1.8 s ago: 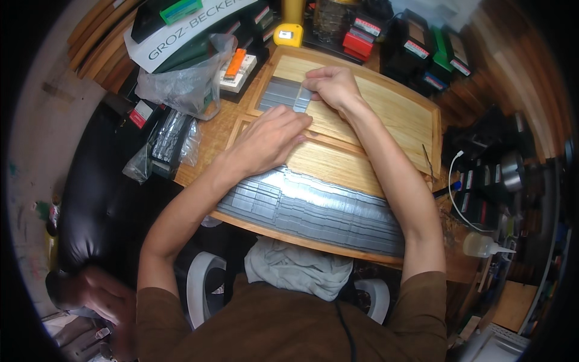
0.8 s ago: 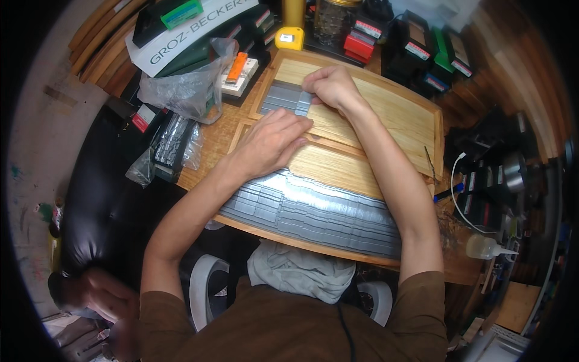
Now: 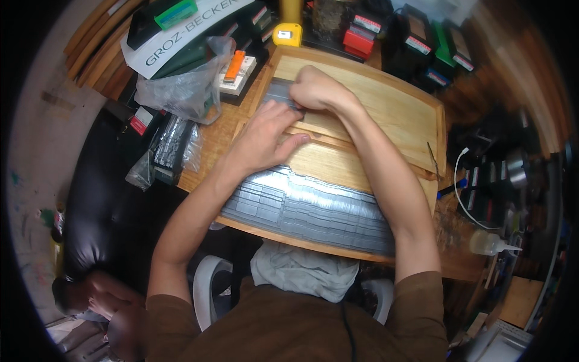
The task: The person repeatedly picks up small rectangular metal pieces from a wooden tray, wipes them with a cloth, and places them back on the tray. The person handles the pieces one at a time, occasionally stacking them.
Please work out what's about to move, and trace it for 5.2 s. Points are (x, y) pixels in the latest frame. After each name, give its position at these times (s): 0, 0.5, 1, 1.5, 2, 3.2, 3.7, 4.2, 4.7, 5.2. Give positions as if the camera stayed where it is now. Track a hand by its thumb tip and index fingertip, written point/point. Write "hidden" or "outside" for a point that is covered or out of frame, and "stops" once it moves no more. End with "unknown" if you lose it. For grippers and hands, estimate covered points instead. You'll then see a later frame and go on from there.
flat bundle of metal needles: hidden hidden (279, 192) (276, 204) (261, 185) (334, 281) stops
left hand: (307, 140)/(300, 118) (277, 137)/(266, 121) (287, 238)/(284, 222) (253, 203)/(249, 185) (270, 201)/(274, 179) (342, 281)/(348, 260) (337, 283)/(343, 263) (337, 281)/(342, 262) (340, 282)/(346, 263) (341, 284)/(346, 267)
right hand: (295, 92)/(300, 95) (306, 129)/(304, 129) (281, 164)/(287, 161) (274, 177)/(275, 173) (278, 210)/(280, 179) (422, 293)/(396, 280) (420, 286)/(394, 272) stops

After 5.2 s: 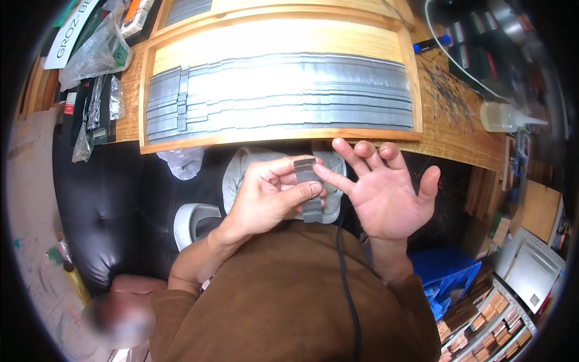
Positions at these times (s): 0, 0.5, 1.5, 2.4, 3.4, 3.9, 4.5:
flat bundle of metal needles: (309, 188) (313, 192) (312, 197) (305, 204) (300, 205) (281, 175) (275, 155)
light grey cloth: (284, 185) (284, 185) (284, 185) (286, 181) (286, 186) (295, 195) (286, 194)
left hand: (319, 188)/(322, 165) (322, 190)/(326, 168) (319, 210)/(327, 191) (312, 200)/(313, 188) (314, 200)/(316, 187) (291, 187)/(292, 163) (287, 157)/(292, 154)
right hand: (438, 172)/(388, 153) (438, 168)/(388, 153) (302, 227)/(305, 158) (298, 188)/(303, 159) (295, 183)/(297, 158) (338, 146)/(324, 147) (290, 171)/(306, 156)

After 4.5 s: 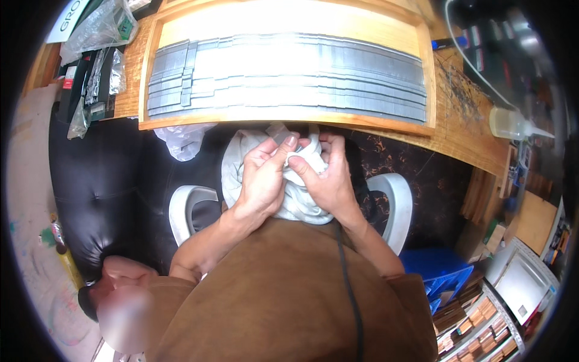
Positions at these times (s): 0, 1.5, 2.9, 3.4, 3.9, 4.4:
flat bundle of metal needles: (281, 138) (290, 178) (329, 159) (340, 155) (329, 128) outside
light grey cloth: (289, 179) (289, 174) (301, 177) stops
left hand: (294, 140)/(299, 138) (299, 190)/(303, 176) (337, 158)/(340, 154) (349, 154)/(351, 153) (349, 145)/(357, 131) (333, 10)/(345, 3)
right hand: (296, 156)/(312, 142) (330, 144)/(347, 131) (317, 203)/(316, 192) (327, 194)/(325, 185) (360, 179)/(365, 160) outside

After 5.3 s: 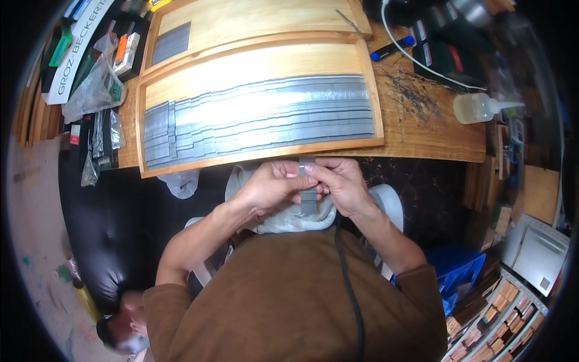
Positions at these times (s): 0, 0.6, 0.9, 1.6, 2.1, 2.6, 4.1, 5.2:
flat bundle of metal needles: (308, 186) (247, 55) (250, 60) (257, 59) (255, 61) (254, 64) (253, 61) (251, 60)
left hand: (316, 180)/(321, 183) (260, 61)/(268, 55) (263, 66)/(270, 60) (264, 65)/(273, 60) (265, 67)/(274, 63) (263, 73)/(271, 65) (261, 67)/(269, 55) (263, 66)/(269, 60)
right hand: (307, 169)/(303, 174) (247, 57)/(241, 50) (247, 63)/(243, 55) (255, 63)/(248, 49) (253, 64)/(248, 55) (252, 67)/(246, 58) (256, 63)/(250, 52) (261, 55)/(257, 49)

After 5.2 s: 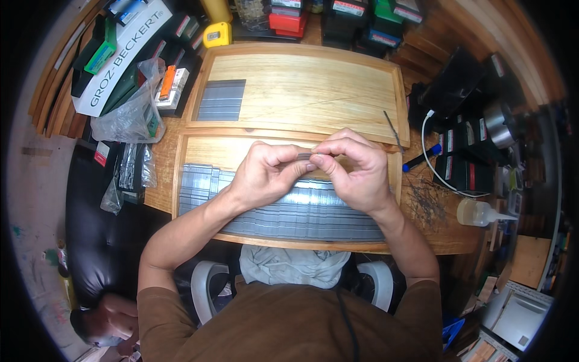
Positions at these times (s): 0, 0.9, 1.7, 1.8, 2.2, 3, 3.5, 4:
right hand: (316, 158)/(315, 152) (404, 169)/(402, 167) (307, 163)/(303, 151) (308, 163)/(303, 152) (312, 166)/(311, 159) (312, 165)/(315, 159) (314, 163)/(315, 157) (315, 160)/(317, 155)

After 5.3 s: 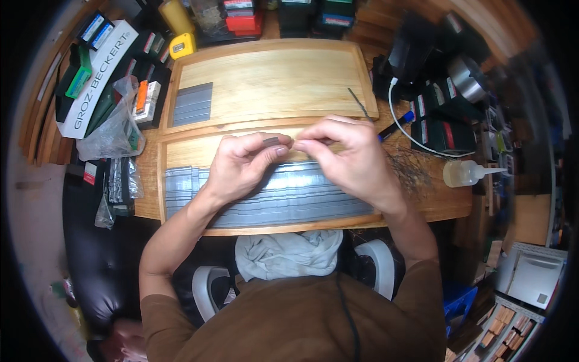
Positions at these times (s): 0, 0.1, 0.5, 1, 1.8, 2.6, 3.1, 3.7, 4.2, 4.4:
right hand: (304, 145)/(301, 140) (287, 142)/(283, 136) (271, 148)/(267, 138) (277, 148)/(273, 138) (271, 151)/(270, 143) (277, 148)/(276, 140) (281, 144)/(280, 138) (281, 143)/(282, 138) (327, 134)/(326, 132) (384, 150)/(384, 149)

